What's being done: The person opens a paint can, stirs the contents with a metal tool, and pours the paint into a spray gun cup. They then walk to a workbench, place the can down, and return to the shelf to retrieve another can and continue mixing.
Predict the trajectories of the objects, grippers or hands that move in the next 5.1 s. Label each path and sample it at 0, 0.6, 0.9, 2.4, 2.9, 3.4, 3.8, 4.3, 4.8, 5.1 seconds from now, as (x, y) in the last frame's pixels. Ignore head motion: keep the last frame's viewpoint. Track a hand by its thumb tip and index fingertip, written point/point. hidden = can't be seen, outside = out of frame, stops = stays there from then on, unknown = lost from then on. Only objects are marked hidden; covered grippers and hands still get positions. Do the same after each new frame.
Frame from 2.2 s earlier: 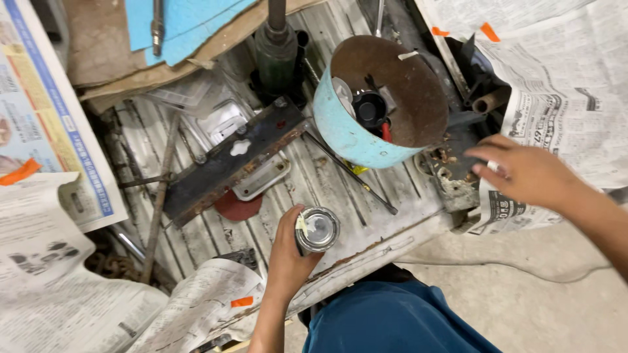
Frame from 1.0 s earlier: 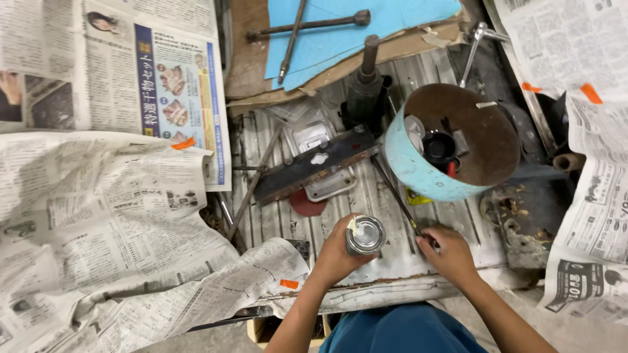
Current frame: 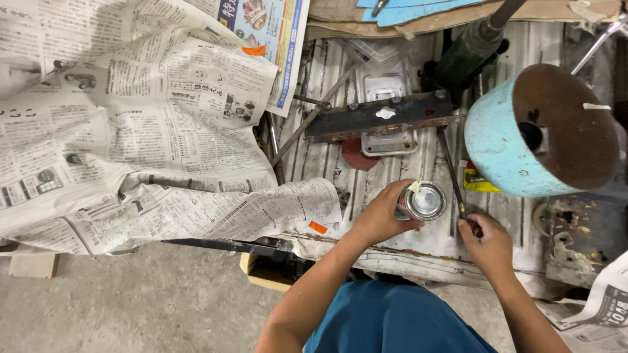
small metal paint can with tape on the lid: (422, 201) (419, 199) (418, 195) (430, 215) (430, 215) (427, 209) (384, 241) (425, 304) outside outside
bent rusty metal rod: hidden hidden hidden (514, 256) (558, 191) (495, 173) (460, 188) (487, 216) hidden hidden
left hand: (422, 227)/(414, 181) (417, 227)/(411, 178) (342, 165)/(343, 150) (458, 198)/(463, 188) (397, 200)/(393, 177) (435, 230)/(414, 178) (387, 257)/(365, 212) (410, 311)/(396, 263) outside outside
right hand: (460, 222)/(468, 219) (448, 226)/(473, 206) (399, 216)/(425, 184) (476, 239)/(462, 200) (576, 156)/(547, 183) (480, 161)/(465, 157) (431, 193)/(430, 180) (439, 290)/(440, 278) outside outside

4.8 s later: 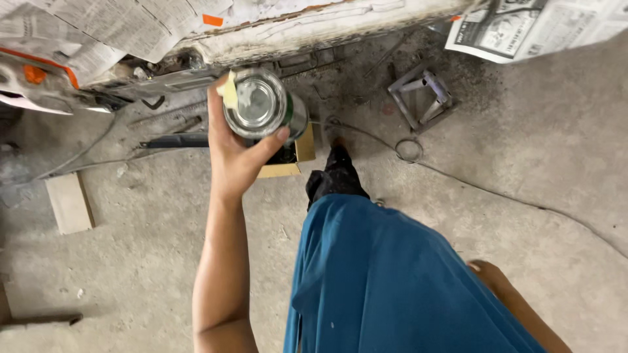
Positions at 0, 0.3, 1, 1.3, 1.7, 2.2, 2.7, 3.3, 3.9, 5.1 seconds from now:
small metal paint can with tape on the lid: (260, 105) (275, 175) (282, 267) (338, 333) outside outside outside outside outside outside
left hand: (287, 130)/(241, 76) (298, 189)/(262, 145) (298, 287)/(283, 239) outside/(343, 302) outside outside outside outside outside outside
right hand: (461, 265)/(463, 262) (458, 263)/(455, 257) (408, 320)/(411, 314) (409, 309)/(409, 301) (412, 325)/(415, 325) outside outside (371, 332)/(371, 316) (295, 328)/(297, 313) (59, 167)/(67, 173)

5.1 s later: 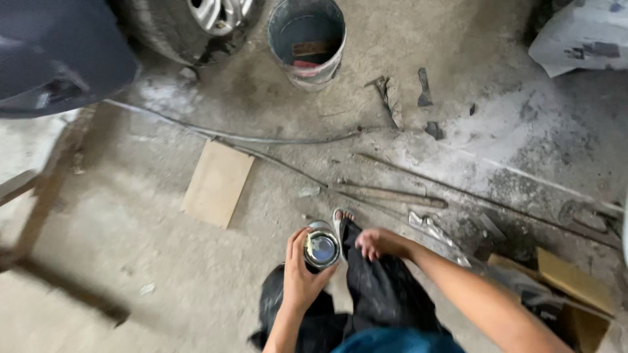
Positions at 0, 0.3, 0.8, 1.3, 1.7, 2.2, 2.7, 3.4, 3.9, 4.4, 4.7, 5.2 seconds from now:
small metal paint can with tape on the lid: (321, 248) (314, 167) (320, 159) (319, 159) (320, 160) (319, 159) (319, 159) (319, 159) (318, 159) (316, 159) (321, 157) (323, 155)
thin short metal strip: hidden hidden hidden (336, 112) (337, 117) (335, 131) (336, 138) hidden hidden hidden hidden hidden
left hand: (333, 264)/(307, 230) (318, 173)/(309, 154) (321, 166)/(315, 149) (321, 167)/(315, 149) (322, 168)/(315, 146) (312, 136)/(309, 127) (331, 133)/(332, 138) (310, 163)/(308, 138) (321, 167)/(319, 146) (320, 168)/(318, 149) (319, 166)/(319, 148) (325, 165)/(323, 147)
right hand: (361, 240)/(358, 248) (346, 147)/(345, 148) (336, 117)/(333, 111) (336, 111)/(334, 112) (339, 119)/(337, 120) (337, 136)/(336, 136) (337, 141)/(337, 138) (349, 148)/(348, 149) (320, 156)/(323, 158) (325, 161)/(326, 164) stops

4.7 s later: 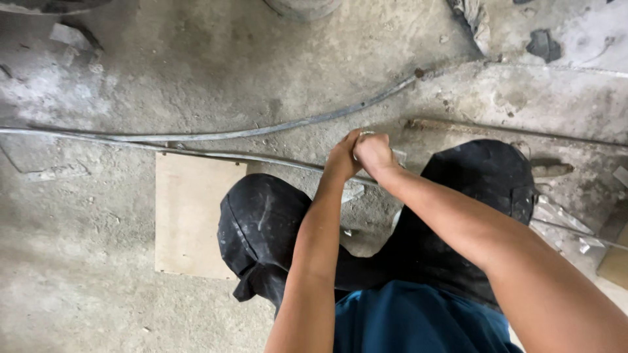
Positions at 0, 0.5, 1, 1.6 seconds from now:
left hand: (367, 159)/(361, 128) (377, 155)/(365, 122) (381, 159)/(361, 126) (383, 156)/(363, 123)
right hand: (369, 146)/(368, 146) (373, 148)/(374, 149) (392, 108)/(389, 107) (425, 103)/(415, 77)

